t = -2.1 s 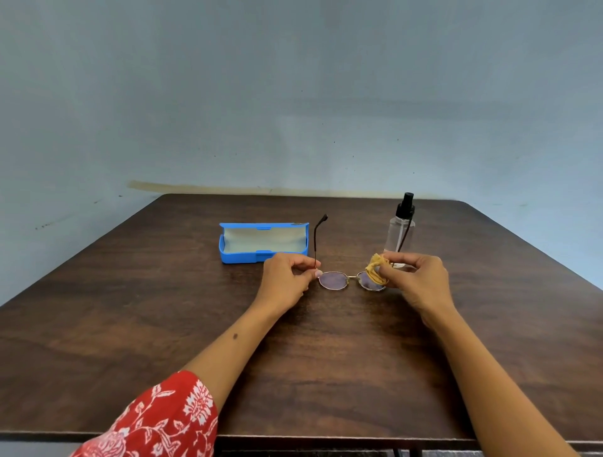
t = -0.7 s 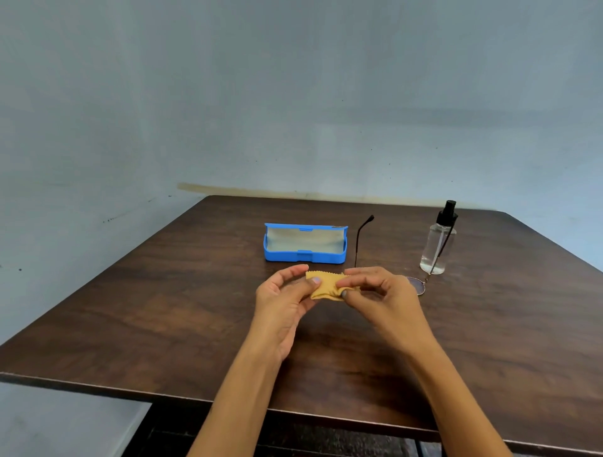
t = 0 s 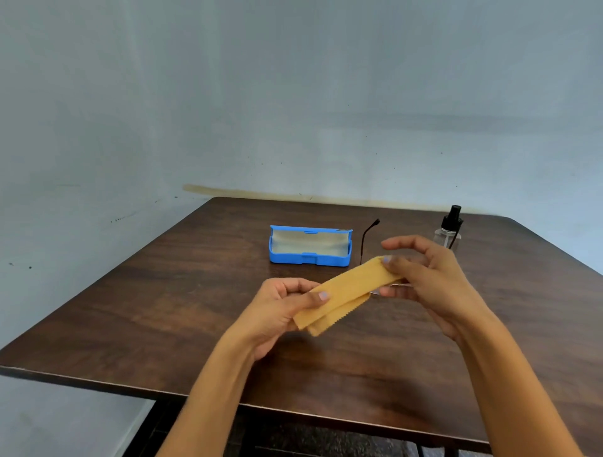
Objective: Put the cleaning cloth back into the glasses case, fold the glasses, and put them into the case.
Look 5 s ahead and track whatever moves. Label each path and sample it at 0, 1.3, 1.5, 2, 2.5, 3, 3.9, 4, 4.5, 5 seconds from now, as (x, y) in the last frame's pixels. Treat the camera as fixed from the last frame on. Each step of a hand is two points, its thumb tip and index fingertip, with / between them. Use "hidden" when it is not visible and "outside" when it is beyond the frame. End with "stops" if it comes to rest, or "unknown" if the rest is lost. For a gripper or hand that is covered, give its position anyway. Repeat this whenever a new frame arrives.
yellow cleaning cloth: (345, 293) (295, 258) (299, 243) (304, 244) (307, 248) stops
metal-framed glasses: (398, 293) (398, 293) (398, 293) (398, 293) (398, 293) (398, 293) (398, 293) (398, 293) (392, 285) (377, 280)
left hand: (330, 297)/(331, 293) (266, 259)/(263, 253) (274, 243)/(277, 238) (276, 242)/(275, 236) (282, 242)/(282, 247) (286, 245)/(288, 254) (294, 241)/(292, 239) (305, 239)/(304, 232) (370, 278)/(364, 271) (346, 262)/(348, 259)
right hand: (383, 261)/(379, 249) (331, 260)/(327, 257) (316, 253)/(326, 246) (311, 259)/(330, 244) (313, 264)/(330, 253) (313, 259)/(330, 247) (323, 255)/(330, 232) (349, 253)/(351, 229) (439, 279)/(443, 269) (421, 272)/(411, 267)

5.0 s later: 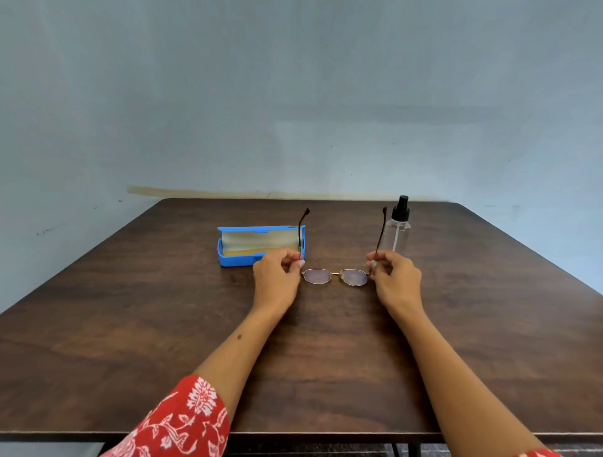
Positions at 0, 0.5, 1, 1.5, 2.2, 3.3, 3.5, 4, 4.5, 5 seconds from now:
metal-framed glasses: (335, 275) (331, 278) (327, 280) (326, 279) (320, 269) (253, 238) (250, 236) (253, 239) (253, 240) (257, 244)
left hand: (301, 260)/(303, 256) (301, 266)/(310, 266) (301, 276)/(302, 264) (298, 271)/(300, 263) (285, 269)/(288, 261) (232, 241)/(229, 237) (231, 243)/(229, 240) (228, 248)/(234, 250) (233, 248)/(238, 255) (225, 233)/(215, 223)
right hand: (376, 264)/(366, 259) (379, 275)/(362, 258) (360, 271)/(350, 261) (358, 276)/(355, 270) (362, 270)/(358, 268) (301, 243)/(298, 242) (296, 239)/(294, 239) (300, 245)/(301, 241) (302, 246)/(301, 244) (305, 222)/(318, 218)

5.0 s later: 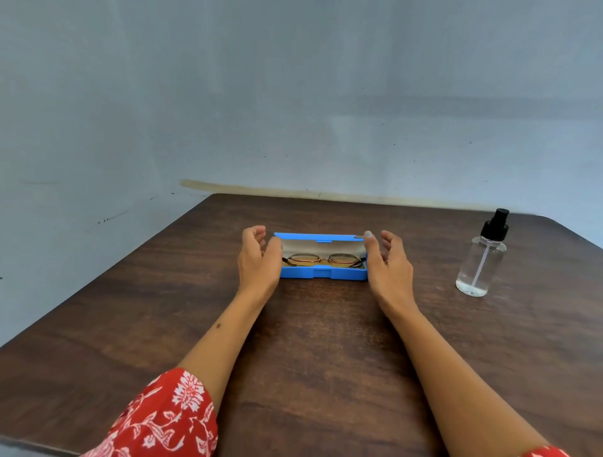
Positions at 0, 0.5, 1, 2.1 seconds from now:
blue glasses case: (323, 258) (344, 269) (353, 274) (355, 271)
left hand: (277, 238)/(267, 226) (319, 233)/(297, 239) (339, 256)/(307, 243) (349, 262)/(309, 236)
right hand: (369, 232)/(381, 228) (374, 239)/(391, 242) (378, 263)/(397, 245) (459, 254)/(533, 246)

